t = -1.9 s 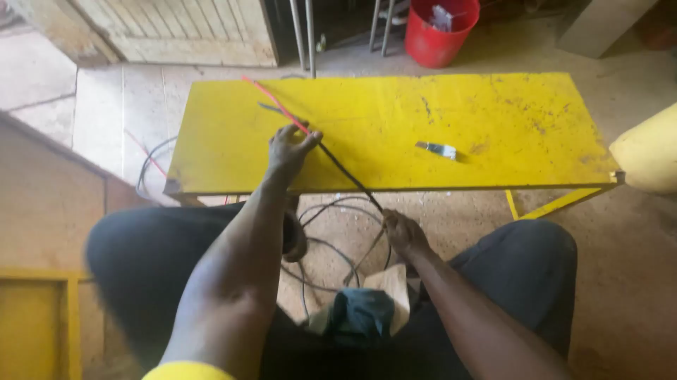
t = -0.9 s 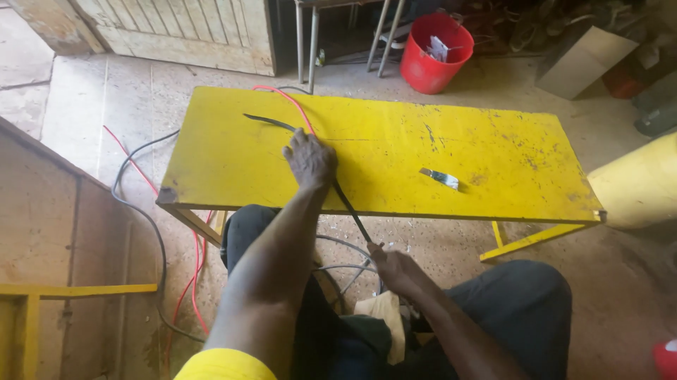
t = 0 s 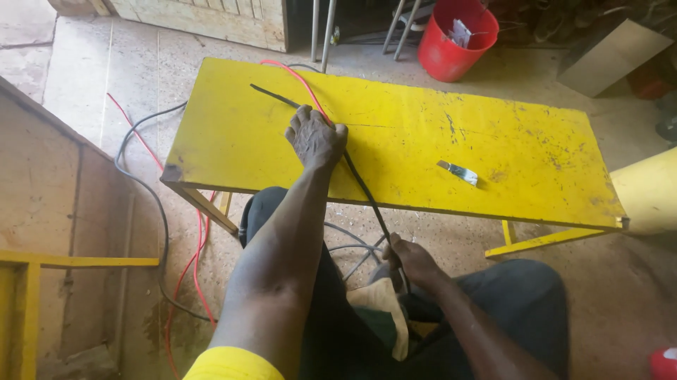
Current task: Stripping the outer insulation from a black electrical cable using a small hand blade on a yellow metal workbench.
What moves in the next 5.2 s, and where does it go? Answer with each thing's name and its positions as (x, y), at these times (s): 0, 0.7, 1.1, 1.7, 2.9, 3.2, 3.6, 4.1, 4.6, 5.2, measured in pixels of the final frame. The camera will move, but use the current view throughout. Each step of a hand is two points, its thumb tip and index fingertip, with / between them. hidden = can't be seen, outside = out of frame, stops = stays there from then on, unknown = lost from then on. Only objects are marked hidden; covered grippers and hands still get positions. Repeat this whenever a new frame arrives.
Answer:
black cable with exposed red core: (355, 175) (343, 147) (351, 146) (344, 157) (369, 155) (375, 160) (377, 165) (377, 168) (369, 155) (369, 154)
small blade with wrapped handle: (459, 172) (459, 172) (453, 170) (393, 186) (364, 141) (363, 141) hidden hidden hidden hidden
left hand: (338, 127)/(324, 125) (336, 114)/(323, 117) (346, 115)/(345, 113) (350, 112)/(336, 130) (360, 107)/(361, 111) stops
right hand: (395, 231)/(384, 263) (451, 178)/(457, 178) (452, 172)/(458, 170) (395, 177)/(392, 184) (366, 140)/(369, 146) (364, 138)/(371, 143) (361, 137)/(374, 143) (362, 142)/(372, 148) (365, 150)/(374, 156) (372, 160)/(376, 164)

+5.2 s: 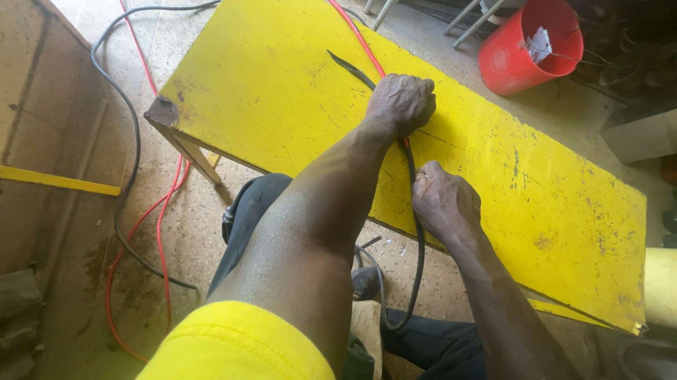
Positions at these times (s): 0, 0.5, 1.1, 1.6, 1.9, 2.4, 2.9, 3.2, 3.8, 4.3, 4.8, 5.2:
black cable with exposed red core: (410, 160) (410, 165) (409, 166) (409, 166) (409, 170) (409, 171) stops
small blade with wrapped handle: hidden hidden (426, 208) (430, 220) (430, 228) hidden hidden hidden hidden hidden hidden hidden
left hand: (423, 100)/(419, 108) (429, 94)/(417, 109) (428, 92)/(417, 108) (427, 93)/(416, 109) (425, 92)/(415, 108) (422, 88)/(413, 104) (422, 90)/(415, 106) (421, 90)/(413, 107) (417, 90)/(410, 105) (419, 88)/(407, 101) (415, 91)/(411, 92) (419, 88)/(407, 99)
right hand: (422, 179)/(421, 181) (420, 184)/(423, 190) (421, 207)/(424, 207) (426, 214)/(424, 220) (425, 223)/(425, 227) (426, 242)/(424, 246) (421, 249)/(429, 248) (418, 255)/(426, 254) (416, 267)/(418, 268) (409, 274)/(417, 273) (404, 290)/(408, 293) (407, 301)/(404, 298)

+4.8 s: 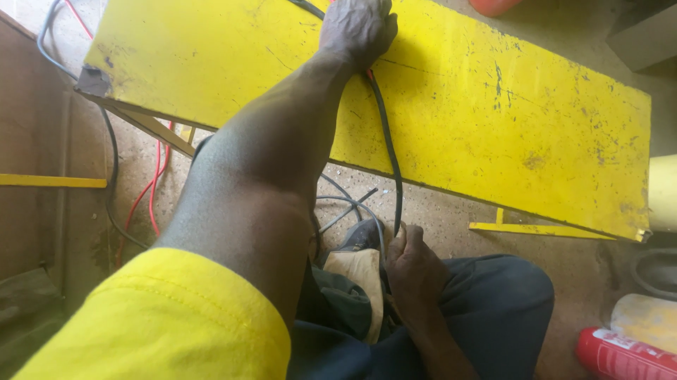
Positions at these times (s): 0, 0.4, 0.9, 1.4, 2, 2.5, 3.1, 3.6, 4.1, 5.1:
black cable with exposed red core: (384, 118) (385, 115) (376, 96) (378, 123) (393, 248) (415, 270) (391, 302) (422, 290) (414, 310) (381, 271)
small blade with wrapped handle: hidden hidden (470, 147) (482, 159) stops
left hand: (382, 18)/(377, 20) (385, 13)/(374, 29) outside (379, 33)/(374, 14) (420, 199)/(446, 170) (380, 161)/(387, 165) (388, 161)/(382, 166) (383, 148)/(384, 144) (402, 202)/(429, 231) (355, 181)/(358, 195)
right hand: (398, 234)/(403, 236) (401, 244)/(400, 242) (468, 152)/(474, 133) (423, 171)/(412, 157) (400, 216)/(418, 185) (413, 224)/(395, 250) (442, 227)/(407, 263) outside (574, 197)/(507, 189) (452, 261)/(412, 291)

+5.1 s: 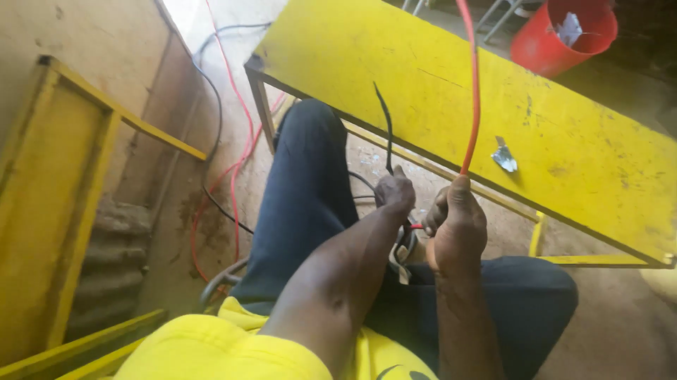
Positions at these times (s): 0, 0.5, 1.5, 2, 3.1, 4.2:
black cable with exposed red core: (413, 227) (429, 226) (439, 214) (436, 227) (424, 247) (415, 220)
left hand: (400, 167)/(399, 185) (417, 153)/(429, 179) (449, 190)/(449, 231) (458, 195)/(447, 229) (457, 238)/(436, 252) (446, 183)/(444, 202)
right hand: (469, 180)/(437, 205) (526, 180)/(489, 216) (514, 110)/(471, 126) (514, 105)/(472, 119) (495, 111)/(446, 115) (544, 217)/(493, 240)

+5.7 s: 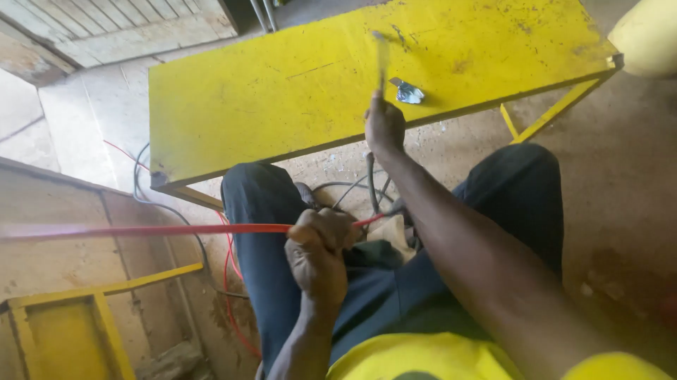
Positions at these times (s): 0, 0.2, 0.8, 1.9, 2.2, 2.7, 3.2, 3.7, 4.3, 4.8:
black cable with exposed red core: (379, 216) (369, 228) (343, 193) (312, 128) (299, 119) (304, 108) (313, 111) stops
small blade with wrapped handle: (407, 92) (407, 92) (407, 92) (407, 92) (407, 92) (412, 88) (406, 95) (348, 113) (303, 108) (301, 108)
left hand: (286, 225)/(331, 246) (250, 206)/(301, 223) (189, 92)/(250, 118) (280, 81)/(298, 101) (259, 55)/(284, 79) (275, 52)/(284, 66) (278, 61)/(275, 58) (262, 53)/(261, 53) stops
right hand: (379, 89)/(366, 115) (327, 105)/(329, 136) (361, 202)/(365, 221) (325, 150)/(339, 165) (386, 95)/(405, 82) (405, 98)/(418, 91) (399, 105)/(410, 93) (335, 105)/(344, 103) (293, 92)/(301, 104) (291, 93)/(299, 104)

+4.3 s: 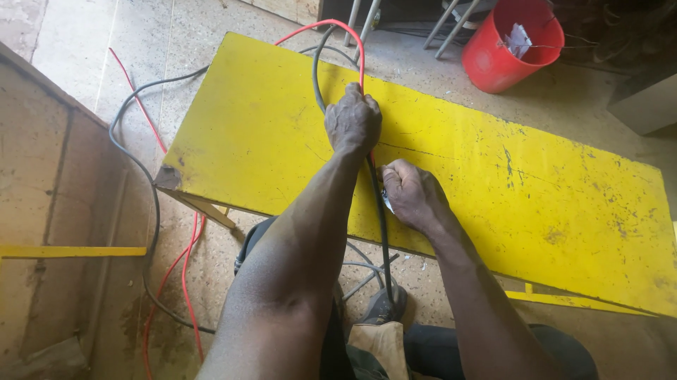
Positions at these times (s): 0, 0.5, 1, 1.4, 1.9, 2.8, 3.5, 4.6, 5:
small blade with wrapped handle: (385, 192) (383, 191) (380, 173) (377, 174) (383, 197) (383, 189) (379, 186) hidden hidden
right hand: (387, 172)/(383, 183) (386, 172)/(381, 182) (386, 170)/(385, 178) (383, 175)/(384, 182) (387, 194)/(386, 209) (384, 172)/(383, 184) (385, 179)/(382, 195) (384, 205)/(389, 211) (383, 224)/(390, 225)

